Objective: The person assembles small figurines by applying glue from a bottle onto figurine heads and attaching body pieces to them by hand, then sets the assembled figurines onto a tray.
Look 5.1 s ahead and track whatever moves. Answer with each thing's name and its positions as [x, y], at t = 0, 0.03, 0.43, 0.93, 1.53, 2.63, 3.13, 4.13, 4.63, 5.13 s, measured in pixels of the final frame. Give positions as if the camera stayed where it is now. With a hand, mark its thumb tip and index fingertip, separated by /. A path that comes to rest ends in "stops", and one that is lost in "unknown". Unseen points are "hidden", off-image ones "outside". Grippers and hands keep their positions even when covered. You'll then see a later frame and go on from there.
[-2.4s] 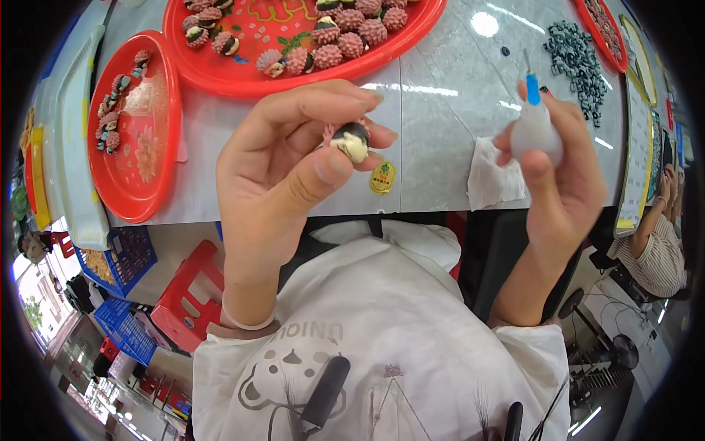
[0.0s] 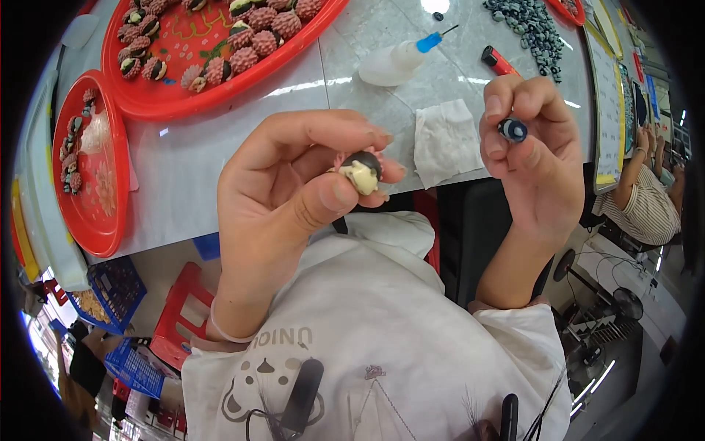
glue bottle with blue nozzle: [394, 63] [394, 63] [394, 63] [394, 63] [394, 63] [494, 114] [497, 155] [377, 75] stops
figurine head with pink hat: [360, 171] [360, 174] [371, 185] [353, 174] hidden hidden hidden hidden hidden hidden
blue-grey figurine body: [512, 130] [506, 135] [421, 181] [381, 174] hidden hidden hidden hidden hidden hidden
figurine head with pink hat: hidden hidden hidden hidden hidden [296, 134] [327, 149] [318, 159] [323, 163] [370, 176]
blue-grey figurine body: hidden hidden hidden hidden hidden hidden hidden hidden [507, 30] [499, 133]
left hand: [345, 182]/[350, 125] [346, 183]/[351, 126] [366, 208]/[354, 137] [362, 223]/[341, 145] [77, 140]/[78, 101] [276, 153]/[297, 100] [312, 161]/[327, 108] [298, 170]/[312, 131] [308, 176]/[316, 135] [362, 188]/[363, 128]
right hand: [535, 144]/[510, 98] [531, 149]/[504, 101] [428, 209]/[453, 148] [392, 185]/[410, 167] [441, 161]/[449, 113] [513, 169]/[500, 78] [542, 175]/[524, 75] [449, 77]/[453, 45] [515, 44]/[516, 24] [527, 148]/[507, 97]

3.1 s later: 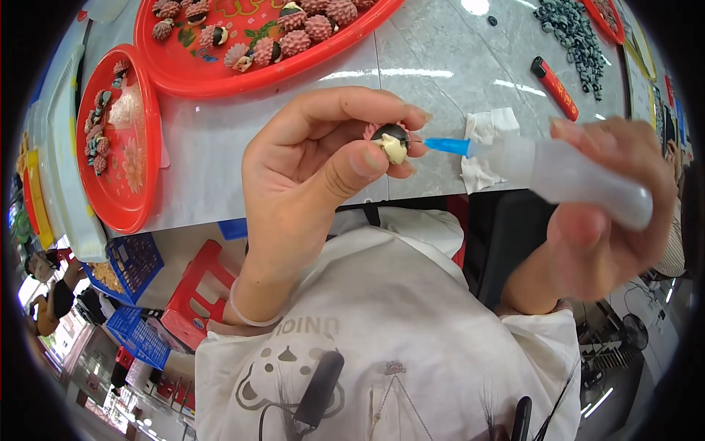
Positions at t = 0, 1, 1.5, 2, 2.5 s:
glue bottle with blue nozzle: [562, 174] [434, 72] stops
figurine head with pink hat: [389, 142] [377, 152] [383, 156] [432, 175] [434, 190]
blue-grey figurine body: hidden hidden [557, 43] [552, 148] [462, 191]
left hand: [378, 154]/[389, 100] [360, 161]/[369, 121] [370, 169]/[375, 126] [429, 188]/[424, 125] [438, 220]/[416, 146]
right hand: [595, 198]/[581, 96] [503, 84]/[509, 52] [565, 57]/[566, 38] [576, 167]/[562, 114] [458, 216]/[501, 188]

